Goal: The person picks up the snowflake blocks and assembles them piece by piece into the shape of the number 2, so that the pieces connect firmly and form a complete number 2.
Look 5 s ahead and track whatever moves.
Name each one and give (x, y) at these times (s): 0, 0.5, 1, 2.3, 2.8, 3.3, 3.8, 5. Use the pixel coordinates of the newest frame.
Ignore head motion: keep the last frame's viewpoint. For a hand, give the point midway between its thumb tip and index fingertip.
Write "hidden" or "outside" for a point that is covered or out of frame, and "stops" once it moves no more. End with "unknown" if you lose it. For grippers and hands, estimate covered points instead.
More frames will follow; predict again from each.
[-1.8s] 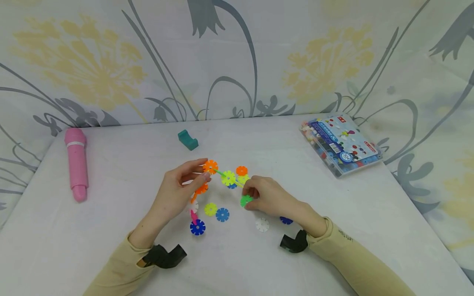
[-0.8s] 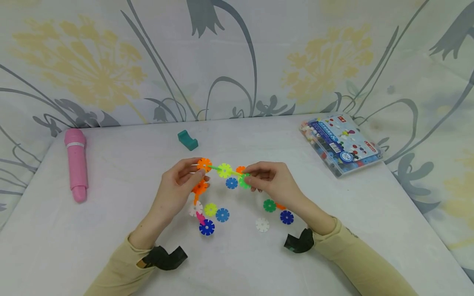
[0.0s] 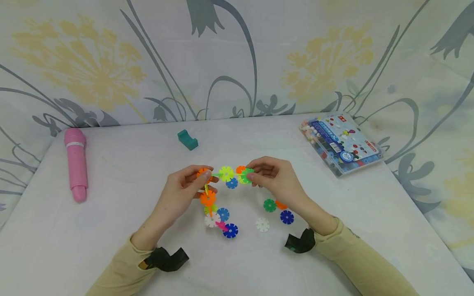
multicolored snowflake block chain: (204, 174) (206, 191) (200, 194) (203, 199) (199, 204) (198, 202) (200, 202) (197, 193)
light green snowflake block: (247, 175) (245, 177) (240, 181) (237, 187) (230, 178) (228, 176) (232, 180) (235, 185)
white snowflake block: (262, 224) (262, 224) (262, 224) (262, 224) (262, 224) (262, 224) (261, 223) (247, 182)
left hand: (215, 172) (221, 175) (227, 180) (230, 188) (222, 181) stops
right hand: (248, 172) (247, 173) (245, 177) (241, 183) (248, 185) (259, 224) (260, 224) (249, 186)

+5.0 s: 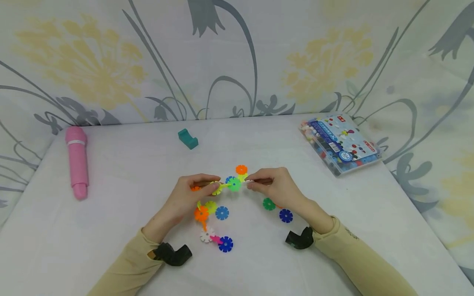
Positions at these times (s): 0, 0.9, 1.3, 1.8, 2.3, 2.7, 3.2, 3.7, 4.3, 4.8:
dark green snowflake block: (269, 203) (269, 203) (269, 203) (269, 203) (269, 203) (269, 203) (269, 203) (269, 202) (268, 200) (256, 184)
right hand: (249, 184) (248, 186) (249, 186) (248, 189) (258, 184) (265, 201) (267, 206) (266, 205) (267, 201) (258, 182)

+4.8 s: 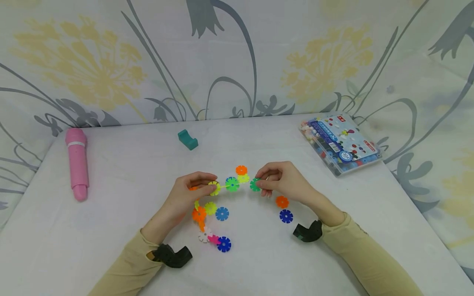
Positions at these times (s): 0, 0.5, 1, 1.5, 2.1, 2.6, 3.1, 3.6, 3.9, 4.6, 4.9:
dark green snowflake block: (256, 185) (253, 185) (251, 185) (251, 188) (251, 188) (249, 187) (247, 187) (248, 187) (247, 186) (246, 184) (244, 180)
orange snowflake block: (281, 201) (281, 201) (281, 201) (281, 201) (281, 201) (281, 201) (281, 202) (282, 202) (284, 201) (270, 186) (258, 185)
right hand: (258, 182) (256, 182) (253, 182) (253, 184) (257, 182) (274, 194) (279, 203) (282, 204) (284, 204) (269, 189) (260, 187)

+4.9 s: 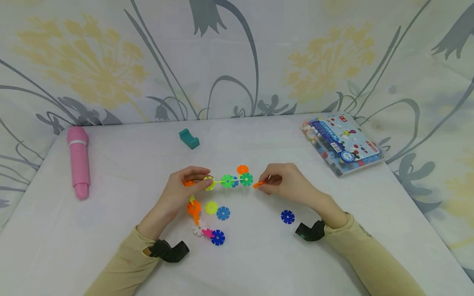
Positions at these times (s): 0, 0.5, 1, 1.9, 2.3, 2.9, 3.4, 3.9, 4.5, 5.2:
multicolored snowflake block chain: (190, 185) (191, 187) (196, 191) (197, 227) (198, 229) (196, 232) (198, 232) (195, 230) stops
light green snowflake block: (227, 181) (229, 179) (231, 182) (226, 198) (227, 198) (226, 200) (225, 198) (219, 195) (219, 195) (220, 200)
white snowflake block: (237, 180) (238, 176) (240, 178) (234, 189) (234, 190) (232, 193) (232, 191) (226, 188) stops
dark green snowflake block: (246, 179) (247, 174) (248, 176) (240, 183) (241, 184) (240, 187) (238, 185) (232, 181) stops
orange snowflake block: (259, 184) (258, 179) (258, 178) (251, 184) (251, 185) (249, 188) (250, 185) (241, 181) stops
dark blue snowflake block: (287, 216) (287, 216) (287, 216) (287, 216) (287, 216) (287, 216) (287, 216) (287, 216) (287, 211) (253, 183)
left hand: (212, 176) (215, 178) (222, 185) (234, 191) (235, 192) (235, 194) (235, 192) (229, 188) (229, 188) (228, 184)
right hand: (261, 187) (258, 182) (258, 182) (253, 187) (252, 189) (251, 190) (253, 187) (280, 212) (284, 211) (256, 180)

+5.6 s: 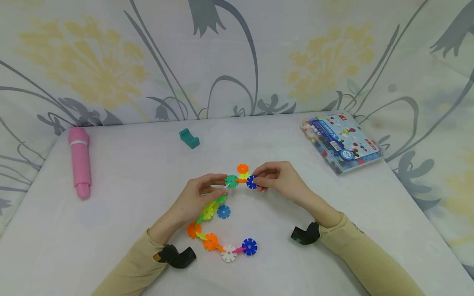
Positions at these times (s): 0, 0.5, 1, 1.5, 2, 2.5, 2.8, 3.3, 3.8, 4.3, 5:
multicolored snowflake block chain: (194, 230) (194, 230) (193, 231) (186, 226) (189, 229) (202, 178) (212, 165) (209, 166) (219, 155) (234, 151) (236, 154)
light green snowflake block: (221, 200) (220, 200) (221, 201) (217, 201) (226, 189) (235, 177) (242, 168) (235, 174) (237, 172) (242, 174) (240, 181)
white snowflake block: (227, 190) (228, 190) (229, 191) (229, 196) (230, 200) (244, 177) (250, 170) (243, 178) (242, 178) (245, 181) (241, 189)
dark green snowflake block: (231, 182) (233, 182) (233, 183) (231, 185) (239, 199) (252, 178) (257, 170) (249, 182) (247, 183) (247, 188) (241, 196)
orange snowflake block: (241, 181) (242, 182) (243, 185) (241, 188) (249, 205) (259, 183) (263, 176) (254, 191) (246, 193) (242, 195) (235, 201)
dark blue snowflake block: (252, 182) (251, 183) (252, 185) (250, 191) (257, 211) (266, 192) (267, 184) (257, 201) (245, 203) (237, 204) (226, 210)
left hand: (229, 183) (230, 185) (231, 187) (229, 186) (236, 197) (214, 172) (231, 189) (251, 206) (248, 200) (240, 195) (236, 200)
right hand: (255, 179) (254, 179) (254, 180) (254, 180) (243, 196) (256, 175) (262, 167) (254, 181) (251, 185) (252, 192) (252, 186)

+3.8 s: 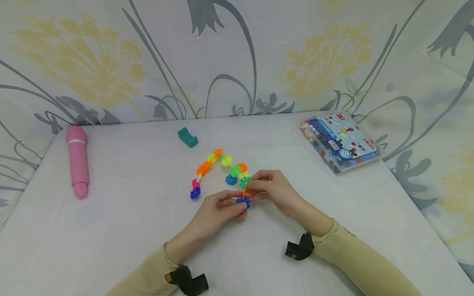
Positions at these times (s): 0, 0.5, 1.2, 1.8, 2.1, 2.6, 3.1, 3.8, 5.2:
multicolored snowflake block chain: (218, 154) (233, 151) (234, 153) (234, 153) (233, 152) (233, 152) (233, 152) (235, 151) (247, 151)
light green snowflake block: (236, 171) (241, 173) (239, 180) (238, 180) (237, 179) (238, 180) (238, 177) (240, 175) (245, 174)
white snowflake block: (241, 177) (243, 180) (240, 188) (239, 187) (238, 187) (239, 188) (239, 184) hidden hidden
dark green snowflake block: (245, 183) (245, 187) (240, 196) (239, 196) (239, 194) (239, 195) hidden hidden hidden
orange snowflake block: (244, 192) (241, 194) (234, 200) (232, 199) (232, 199) (233, 199) (233, 198) (232, 196) (232, 191)
dark blue snowflake block: (243, 202) (235, 203) (225, 209) (223, 209) (223, 209) (223, 210) (225, 208) (223, 202) (224, 196)
yellow snowflake block: (243, 176) (243, 176) (243, 176) (244, 175) (244, 174) (251, 179) (239, 192) (241, 188) (241, 186)
left hand: (246, 199) (238, 194) (234, 199) (231, 199) (231, 198) (231, 199) (232, 198) (226, 194) (227, 190)
right hand: (249, 184) (250, 191) (250, 185) (247, 177) (248, 177) (256, 182) (243, 196) (244, 194) (243, 191)

